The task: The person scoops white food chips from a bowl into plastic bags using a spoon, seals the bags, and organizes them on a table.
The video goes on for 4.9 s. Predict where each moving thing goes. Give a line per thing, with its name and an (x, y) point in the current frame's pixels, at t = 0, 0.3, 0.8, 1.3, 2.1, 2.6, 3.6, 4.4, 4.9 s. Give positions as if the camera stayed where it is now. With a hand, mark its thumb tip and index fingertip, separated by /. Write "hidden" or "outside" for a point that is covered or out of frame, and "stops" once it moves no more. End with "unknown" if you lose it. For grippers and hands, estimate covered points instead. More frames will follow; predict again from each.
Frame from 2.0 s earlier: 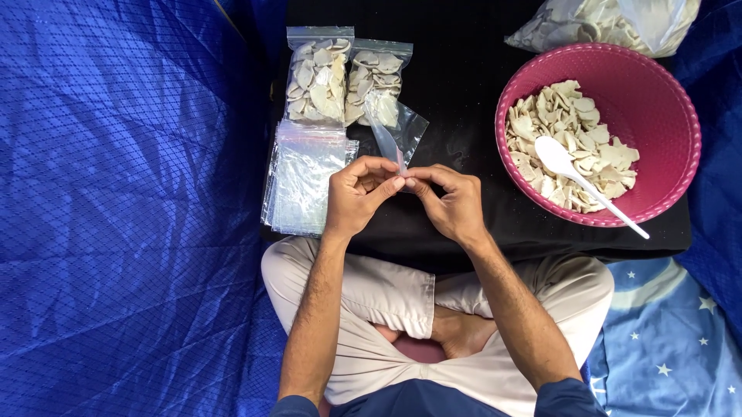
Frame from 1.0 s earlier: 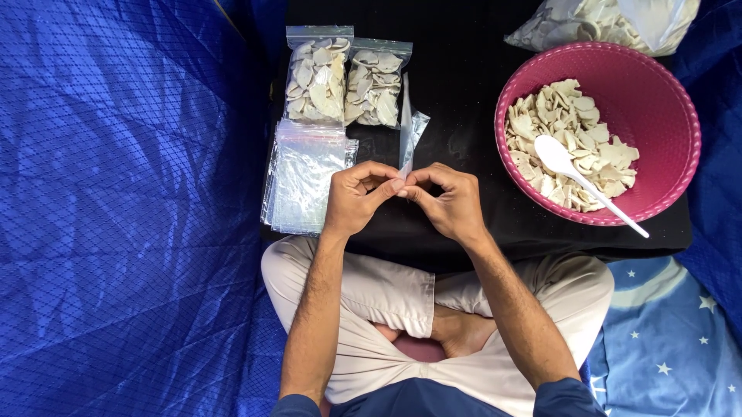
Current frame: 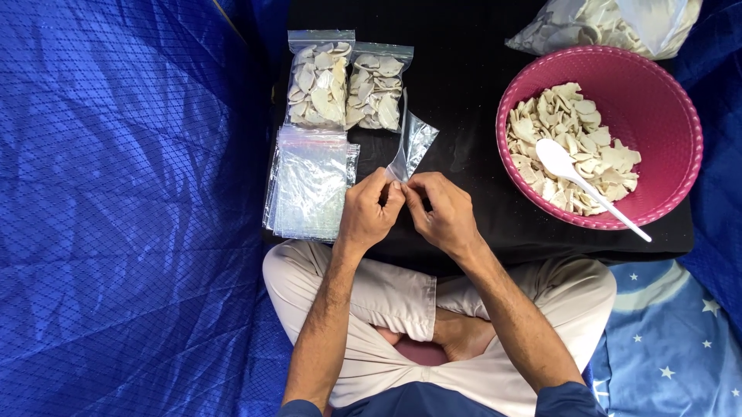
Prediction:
empty clear zip bag: (413, 144) (412, 146) (412, 146) (410, 143) (427, 146) (404, 144) (393, 141) (380, 142) (377, 144)
left hand: (395, 180)/(396, 195) (396, 181)/(394, 197) (394, 183)/(390, 200) (394, 182)/(390, 202) (394, 180)/(390, 199) (394, 181)/(392, 194) (388, 175)/(394, 166) (380, 173)/(386, 160) (379, 173)/(389, 162)
right hand: (405, 183)/(407, 185) (407, 186)/(406, 190) (409, 185)/(404, 187) (414, 183)/(407, 186) (404, 186)/(405, 197) (418, 175)/(416, 183) (385, 199)/(400, 184) (401, 177)/(419, 179) (409, 176)/(422, 175)

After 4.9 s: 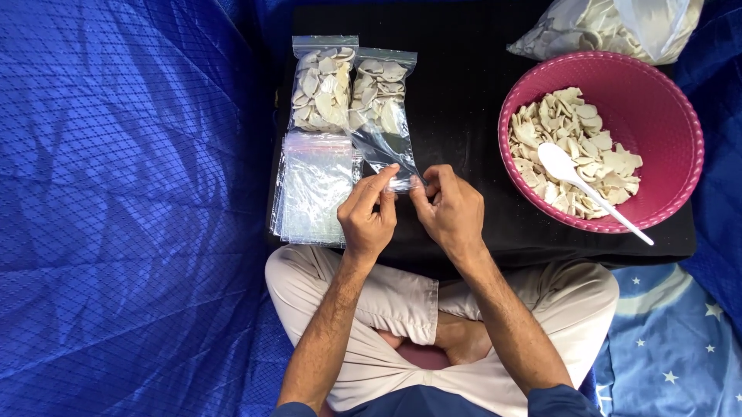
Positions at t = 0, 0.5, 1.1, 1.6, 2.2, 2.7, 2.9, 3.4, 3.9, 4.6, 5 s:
empty clear zip bag: (385, 148) (400, 147) (404, 151) (412, 143) (420, 152) (409, 159) (410, 156) (414, 163) (418, 172) (443, 143) (453, 136)
left hand: (387, 177)/(396, 166) (388, 181)/(398, 166) (411, 182)/(409, 188) (409, 184)/(411, 192) (414, 182)/(407, 182) (408, 179)/(415, 181) (409, 183)/(416, 184) (414, 194)/(419, 192) (426, 209)/(437, 205) (411, 198)/(425, 194) (415, 195)/(423, 194)
right hand: (415, 180)/(428, 179) (437, 173)/(437, 166) (425, 179)/(431, 171) (437, 176)/(437, 160) (442, 181)/(438, 176) (433, 180)/(432, 177) (431, 184)/(425, 181) (438, 181)/(434, 183) (448, 174)/(449, 174) (451, 171)/(457, 168) (448, 177)/(456, 172)

